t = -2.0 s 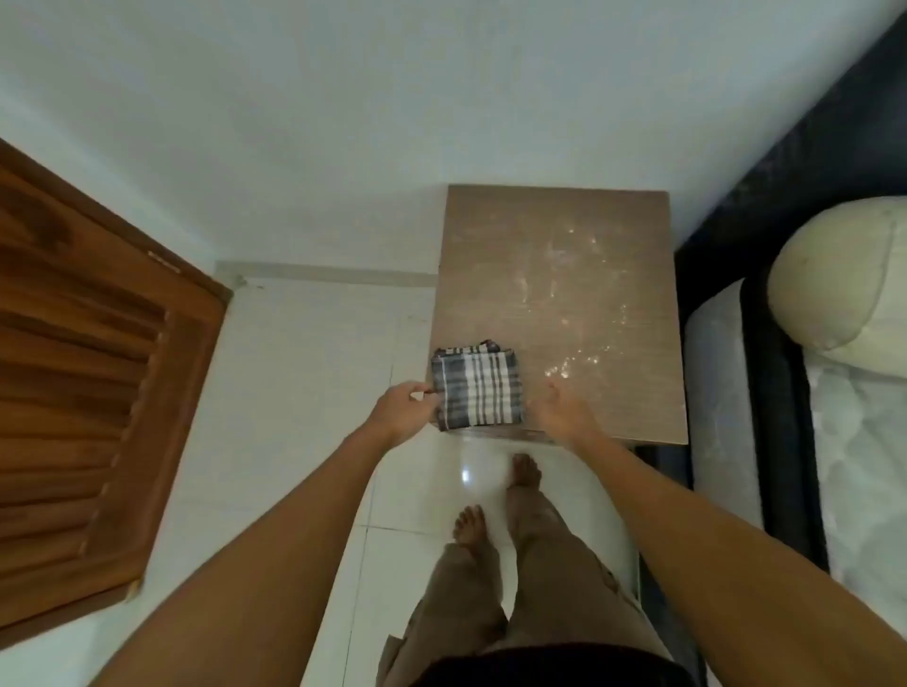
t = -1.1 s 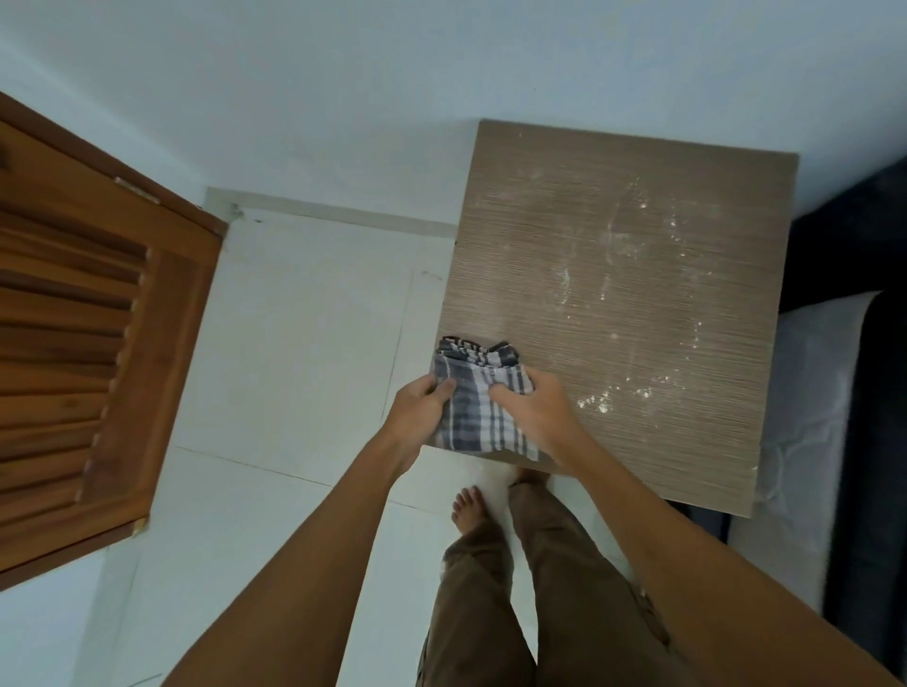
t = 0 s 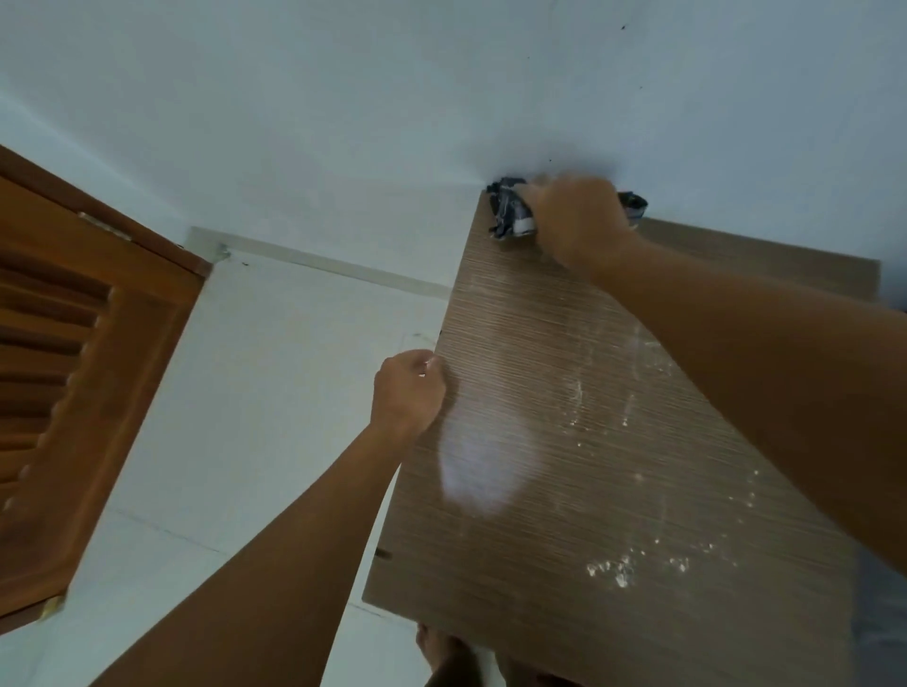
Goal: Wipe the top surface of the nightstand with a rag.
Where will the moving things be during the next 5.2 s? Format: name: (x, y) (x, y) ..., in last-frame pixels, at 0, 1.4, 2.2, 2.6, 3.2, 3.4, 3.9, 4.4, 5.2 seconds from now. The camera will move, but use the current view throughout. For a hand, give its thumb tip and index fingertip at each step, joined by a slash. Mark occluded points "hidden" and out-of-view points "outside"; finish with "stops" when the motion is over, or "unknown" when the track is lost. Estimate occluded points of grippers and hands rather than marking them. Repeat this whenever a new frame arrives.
folded plaid rag: (527, 208) (471, 378) (641, 397) (729, 156) (627, 246) (620, 273) (594, 400) (632, 496) outside
left hand: (433, 353)/(439, 355) (387, 346)/(431, 373) (486, 326)/(466, 295) (551, 357)/(512, 267) (546, 359)/(515, 269) (544, 355)/(516, 267) (543, 354)/(516, 269) (544, 352)/(517, 264) (649, 367)/(619, 279)
right hand: (547, 211)/(535, 196) (456, 420)/(438, 380) (643, 373)/(619, 378) (728, 173)/(738, 186) (604, 283)/(602, 220) (598, 312)/(592, 249) (572, 444)/(555, 391) (649, 474)/(605, 475) (898, 244)/(880, 263)

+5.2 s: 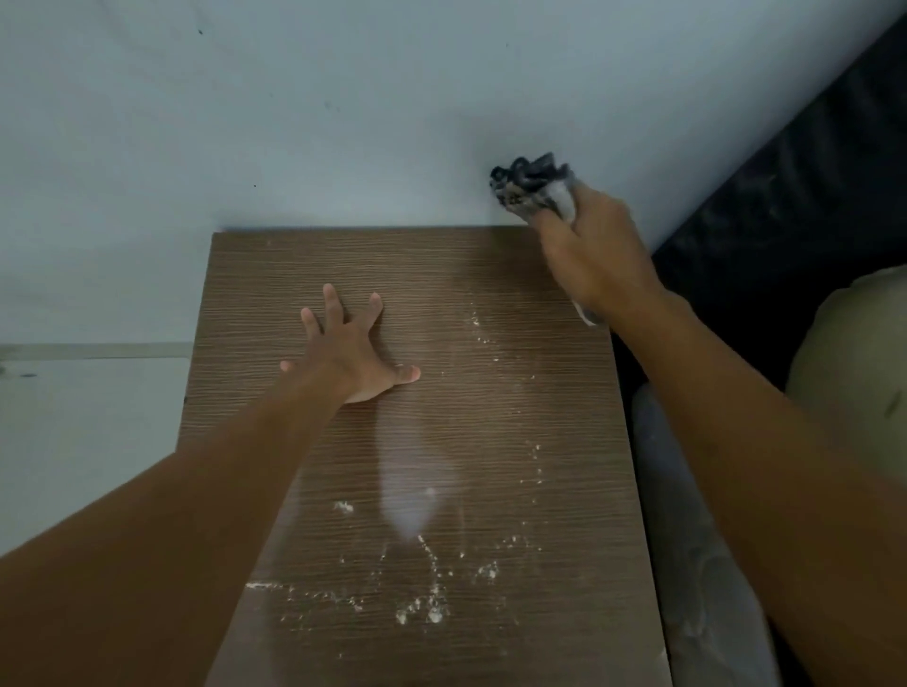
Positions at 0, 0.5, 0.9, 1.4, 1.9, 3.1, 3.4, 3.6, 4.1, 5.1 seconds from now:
folded plaid rag: (540, 193) (491, 251) (470, 331) (442, 508) (554, 471) (542, 273) (547, 329) (545, 376) (523, 529) (589, 589)
left hand: (420, 371)/(376, 291) (417, 374)/(374, 294) (413, 372)/(376, 292) (413, 381)/(373, 292) (436, 403)/(391, 299) (445, 402)/(408, 294) (445, 402)/(407, 295) (444, 410)/(407, 302) (425, 472)/(406, 359) (422, 488)/(407, 372)
right hand: (538, 203)/(533, 223) (482, 282)/(486, 220) (464, 380)/(442, 328) (433, 578)/(407, 507) (565, 443)/(531, 452) (525, 313)/(513, 260) (527, 374)/(518, 312) (521, 422)/(517, 357) (482, 574)/(493, 493) (538, 606)/(582, 561)

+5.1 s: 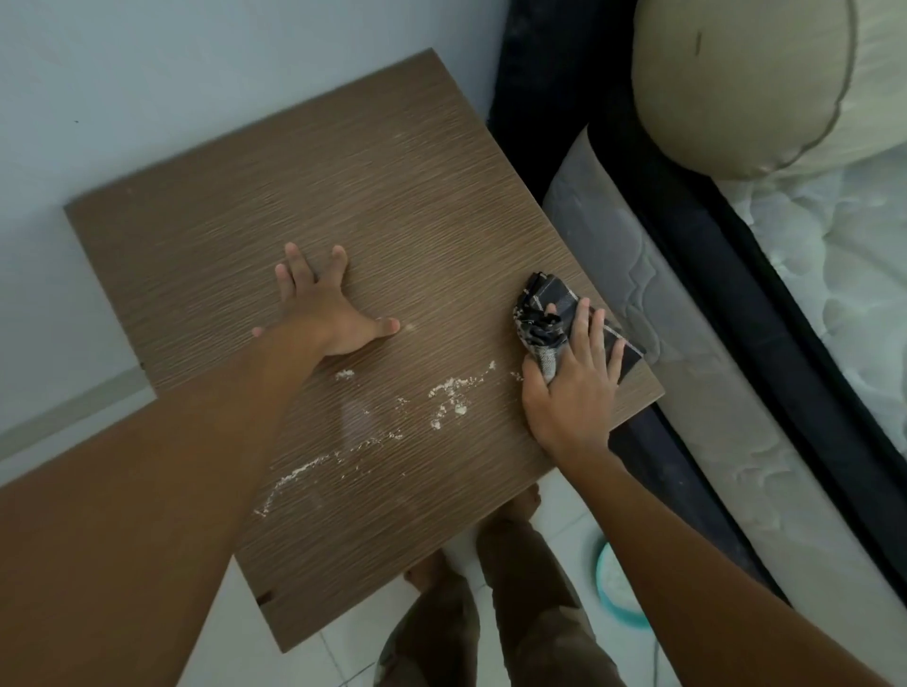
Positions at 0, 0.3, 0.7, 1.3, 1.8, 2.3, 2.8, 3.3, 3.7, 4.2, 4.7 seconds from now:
folded plaid rag: (561, 323) (502, 352) (408, 397) (376, 236) (310, 300) (360, 429) (218, 301) (179, 425) (244, 514) (353, 518) (369, 299)
left hand: (401, 326)/(337, 246) (401, 325)/(338, 242) (374, 319)/(337, 241) (290, 334)/(293, 275) (235, 376)/(236, 318) (228, 378)/(222, 346) (184, 523)/(189, 507) (240, 548)/(250, 545) (192, 588)/(234, 564) (257, 500)/(195, 491) (314, 475)/(218, 461)
right hand: (531, 351)/(550, 314) (465, 379)/(485, 326) (368, 429)/(382, 369) (378, 251)/(390, 252) (314, 348)/(284, 305) (375, 462)/(347, 449) (222, 318)/(216, 292) (210, 456)/(150, 427) (283, 541)/(218, 528) (372, 507)/(394, 512) (380, 305)/(392, 325)

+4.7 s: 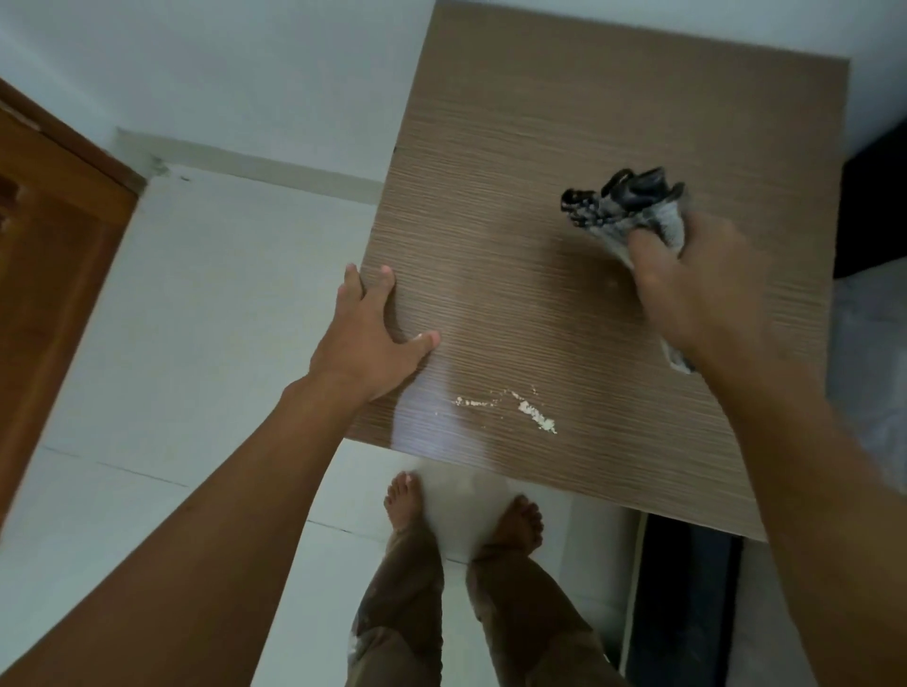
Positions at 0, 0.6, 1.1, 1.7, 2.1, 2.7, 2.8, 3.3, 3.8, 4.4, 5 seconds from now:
folded plaid rag: (632, 215) (521, 356) (346, 498) (383, 330) (342, 479) outside (803, 427) (565, 479) (549, 541) (686, 643) (708, 589)
left hand: (439, 331)/(384, 262) (386, 316)/(372, 282) (333, 366)/(352, 361) (274, 328)/(329, 361) (330, 334)/(330, 326) (516, 449)/(495, 353) (510, 450)/(494, 353) (490, 438)/(492, 353) (482, 434)/(490, 354) (497, 450)/(490, 344) (500, 464)/(485, 371)
right hand: (635, 229)/(627, 255) (479, 395)/(498, 329) (333, 539)/(343, 488) (345, 363)/(362, 318) (337, 522)/(330, 507) (877, 487)/(856, 485) (782, 464)/(806, 432) (525, 536)/(523, 463) (542, 582)/(525, 565) (706, 633)/(694, 631) (776, 634)/(735, 567)

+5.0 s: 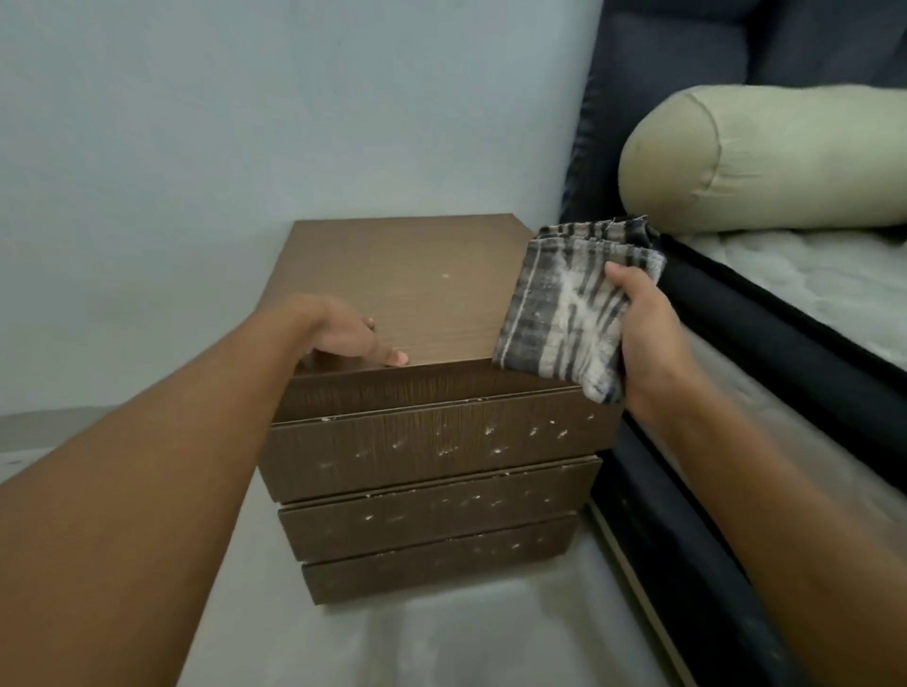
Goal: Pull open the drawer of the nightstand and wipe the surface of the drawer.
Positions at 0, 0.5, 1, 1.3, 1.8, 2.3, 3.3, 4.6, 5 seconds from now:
folded plaid rag: (574, 307) (636, 413) (673, 433) (677, 411) (647, 390) (621, 409) (355, 445) (214, 458) (189, 451)
top wooden nightstand drawer: (442, 441) (442, 441) (439, 439) (443, 441) (456, 464) (448, 474) (457, 488) stops
left hand: (409, 356)/(376, 323) (364, 368)/(347, 347) (274, 420)/(248, 429) (272, 416)/(256, 433) (265, 438)/(242, 451) (257, 444)/(242, 455) (205, 474)/(250, 459) (191, 514)/(247, 493) (197, 506)/(237, 491)
right hand: (602, 269)/(568, 275) (652, 393)/(629, 393) (658, 417)/(658, 407) (665, 410)/(659, 415) (658, 428)/(653, 375) (602, 414)/(611, 419) (320, 459)/(326, 440) (205, 463)/(220, 480) (197, 415)/(175, 430)

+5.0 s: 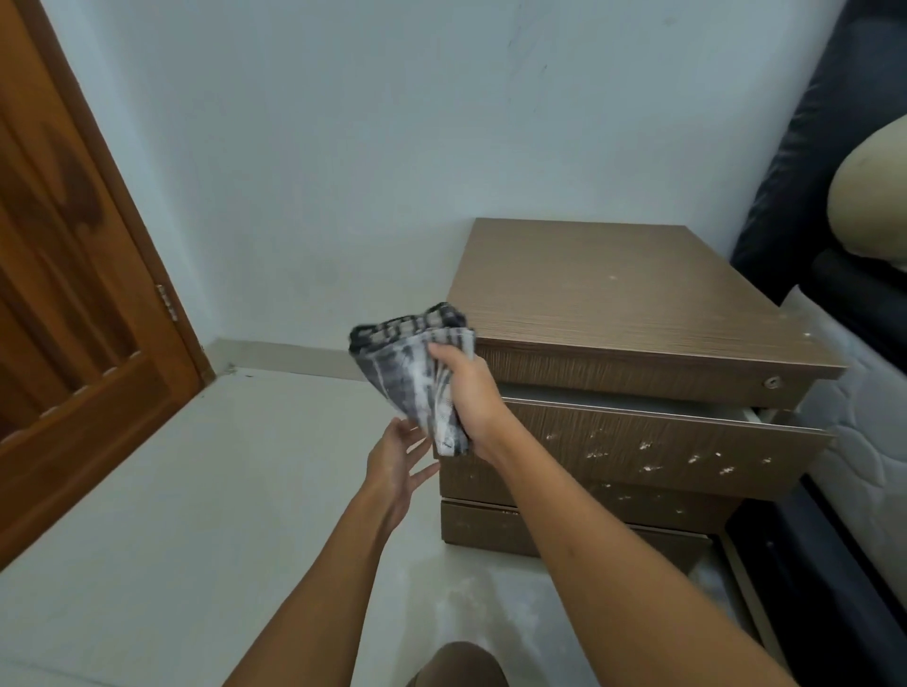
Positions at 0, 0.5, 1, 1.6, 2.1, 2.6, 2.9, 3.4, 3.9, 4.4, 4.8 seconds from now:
folded plaid rag: (418, 374) (683, 481) (799, 503) (782, 441) (716, 436) (583, 427) (496, 422) (410, 437) (435, 426) (474, 499) (531, 510)
top wooden nightstand drawer: (631, 448) (629, 451) (608, 426) (598, 425) stops
left hand: (401, 420)/(425, 418) (442, 390)/(437, 402) (448, 373)/(442, 388) (442, 369)/(435, 377) (439, 366)/(441, 375) (441, 367)/(447, 373) (439, 375)/(444, 384) (431, 369)/(438, 385) (427, 378)/(438, 385) (439, 427)/(443, 435) (458, 442)/(446, 443)
right hand: (428, 350)/(411, 358) (701, 479)/(704, 468) (818, 491)/(814, 487) (773, 421)/(805, 436) (671, 410)/(733, 424) (537, 411)/(591, 396) (450, 422)/(493, 391) (393, 453)/(393, 424) (434, 452)/(422, 411) (490, 461)/(478, 458) (526, 478)/(530, 484)

